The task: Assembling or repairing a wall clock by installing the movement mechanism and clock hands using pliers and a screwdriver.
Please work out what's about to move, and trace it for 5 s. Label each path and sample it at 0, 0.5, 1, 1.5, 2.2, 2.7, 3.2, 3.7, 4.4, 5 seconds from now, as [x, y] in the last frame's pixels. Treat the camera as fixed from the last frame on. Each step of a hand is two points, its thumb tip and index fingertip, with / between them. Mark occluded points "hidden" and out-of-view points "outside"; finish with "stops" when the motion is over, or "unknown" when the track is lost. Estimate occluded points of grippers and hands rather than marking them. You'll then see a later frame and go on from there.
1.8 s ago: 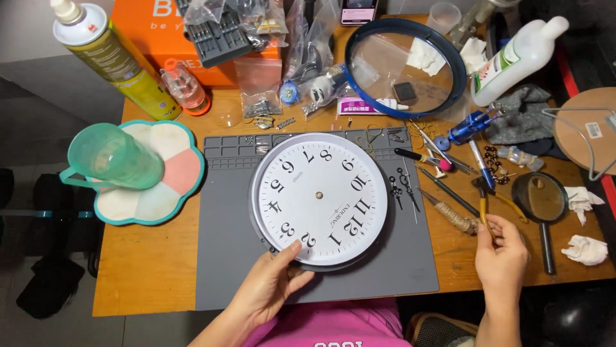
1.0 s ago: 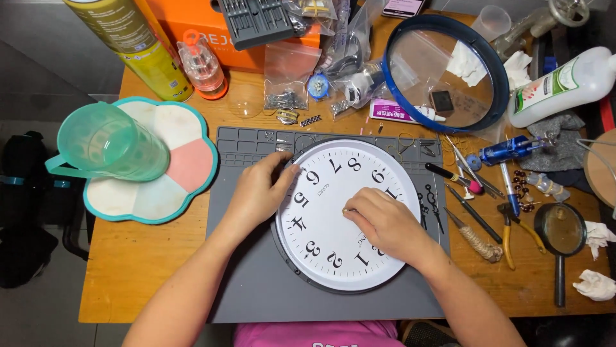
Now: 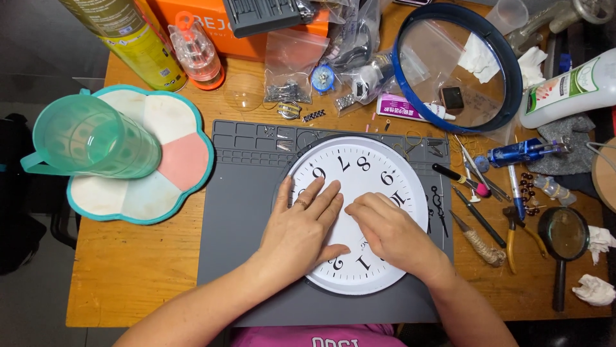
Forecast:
right hand: [357, 216]/[344, 214] [354, 217]/[346, 205] [355, 213]/[351, 207] [353, 219]/[350, 208] [353, 215]/[349, 205] [359, 218]/[353, 208] [357, 214]/[351, 208] [352, 214]/[350, 205] [361, 214]/[365, 209] [366, 213]/[364, 205]

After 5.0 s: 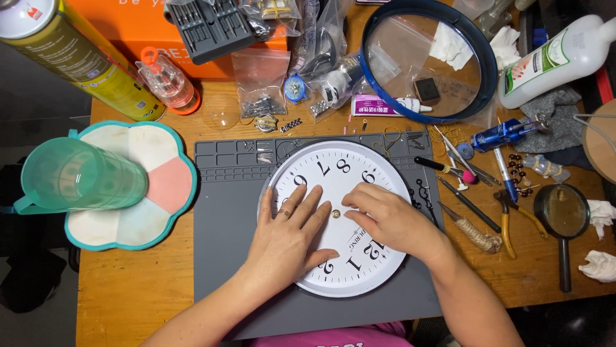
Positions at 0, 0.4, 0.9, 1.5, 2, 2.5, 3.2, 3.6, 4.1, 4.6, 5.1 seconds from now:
right hand: [348, 215]/[345, 207] [335, 231]/[343, 208] [351, 213]/[344, 207] [349, 214]/[348, 209] [334, 224]/[345, 209] [345, 218]/[345, 204] [330, 228]/[335, 204] [335, 218]/[337, 203] [333, 221]/[333, 212] [336, 223]/[334, 216] [336, 218]/[334, 217]

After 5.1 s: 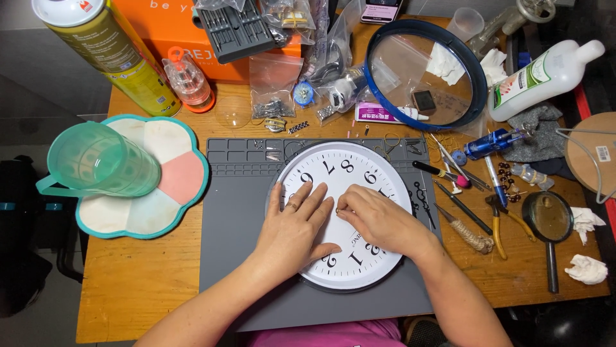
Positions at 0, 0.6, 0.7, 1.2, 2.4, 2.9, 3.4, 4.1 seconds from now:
small brass nut: [339, 211] [341, 211] [343, 213] [416, 173] hidden hidden hidden hidden
thin brass washer: hidden hidden [340, 213] [340, 213] [338, 213] [338, 214] [409, 171] [404, 181]
left hand: [341, 250]/[329, 203] [339, 250]/[331, 202] [337, 251]/[332, 202] [334, 258]/[330, 205] [333, 258]/[323, 202] [332, 257]/[323, 201] [334, 260]/[324, 204] [305, 195]/[292, 162]
right hand: [342, 212]/[340, 212] [344, 217]/[348, 214] [344, 220]/[351, 219] [421, 175]/[419, 183] [340, 217]/[342, 210] [340, 215]/[345, 213] [410, 174]/[411, 167] [411, 181]/[406, 178]

